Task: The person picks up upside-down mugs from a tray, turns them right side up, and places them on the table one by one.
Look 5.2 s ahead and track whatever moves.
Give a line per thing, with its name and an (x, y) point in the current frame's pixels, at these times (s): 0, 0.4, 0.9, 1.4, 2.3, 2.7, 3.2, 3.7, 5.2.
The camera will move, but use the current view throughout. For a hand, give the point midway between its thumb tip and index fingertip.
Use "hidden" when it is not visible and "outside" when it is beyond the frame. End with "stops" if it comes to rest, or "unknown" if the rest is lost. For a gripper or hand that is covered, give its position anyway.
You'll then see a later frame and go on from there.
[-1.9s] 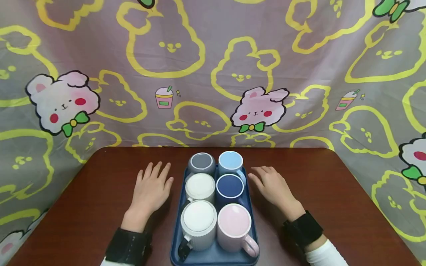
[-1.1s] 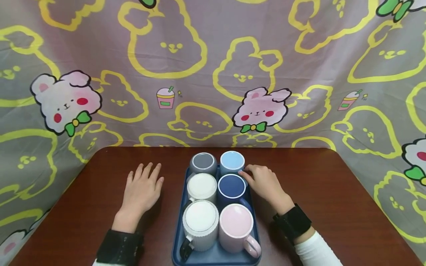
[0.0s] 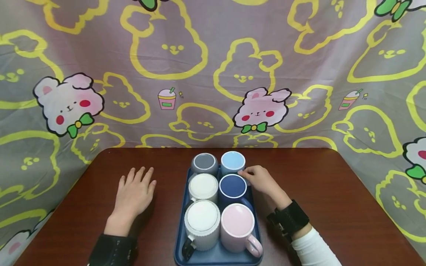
light blue mug: (232, 163) (232, 162) (236, 158) (243, 148) (243, 136) (243, 131) (241, 125) (238, 124) (237, 122)
right hand: (230, 174) (231, 172) (236, 164) (243, 154) (245, 144) (245, 139) (245, 136) (242, 135) (236, 137)

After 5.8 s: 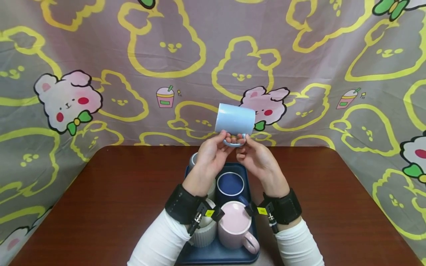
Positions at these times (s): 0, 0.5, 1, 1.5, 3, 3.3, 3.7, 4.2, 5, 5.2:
light blue mug: (235, 120) (227, 117) (209, 115) (187, 120) (164, 140) (162, 142) (159, 143) stops
left hand: (216, 132) (209, 129) (194, 126) (175, 130) (155, 145) (153, 146) (151, 147) (149, 149) (151, 152) (150, 152)
right hand: (233, 135) (235, 137) (242, 143) (249, 152) (261, 164) (263, 166) (265, 167) stops

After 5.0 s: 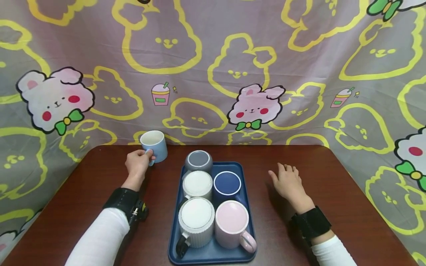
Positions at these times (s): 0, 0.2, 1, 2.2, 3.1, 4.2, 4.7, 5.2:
gray mug: (199, 161) (199, 161) (199, 161) (199, 161) (197, 161) (192, 143) (202, 130) (208, 124)
left hand: (145, 151) (144, 152) (167, 155) (180, 173) (178, 173) (175, 152) (184, 142) (191, 136)

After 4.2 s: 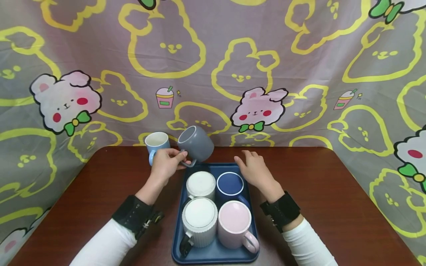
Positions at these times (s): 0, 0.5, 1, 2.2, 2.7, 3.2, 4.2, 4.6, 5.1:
gray mug: (196, 144) (205, 132) (211, 125) (223, 117) (226, 116) (223, 117) (218, 116) (215, 115) (209, 116)
left hand: (179, 153) (188, 143) (194, 137) (209, 132) (210, 133) (209, 133) (194, 134) (181, 141) (178, 154)
right hand: (229, 154) (222, 152) (215, 150) (215, 137) (217, 136) (218, 133) (217, 128) (211, 126) (205, 124)

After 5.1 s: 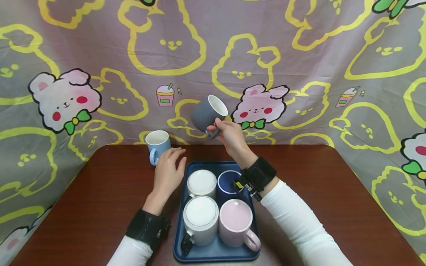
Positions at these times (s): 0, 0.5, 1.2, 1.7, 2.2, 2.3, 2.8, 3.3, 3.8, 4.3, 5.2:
gray mug: (209, 115) (200, 116) (192, 124) (189, 128) (186, 132) (186, 133) (186, 138) (186, 145) (184, 145) stops
left hand: (178, 153) (174, 158) (167, 162) (163, 164) stops
right hand: (206, 122) (196, 122) (186, 124) (183, 127) (180, 130) (179, 131) (179, 136) (177, 143) (177, 145) (176, 148) (172, 147)

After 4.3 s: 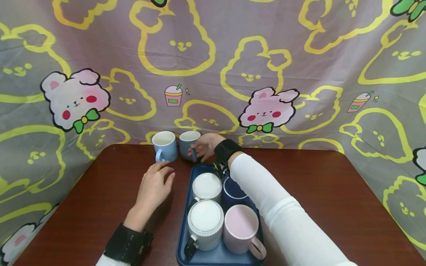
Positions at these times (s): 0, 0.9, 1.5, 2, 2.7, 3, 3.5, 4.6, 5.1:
left hand: (167, 170) (166, 171) (167, 171) (166, 171) (166, 169) (169, 166) (173, 161) (182, 158) (187, 158)
right hand: (182, 149) (178, 148) (178, 149) (178, 150) (180, 149) (184, 147) (198, 144) (233, 156) (241, 177)

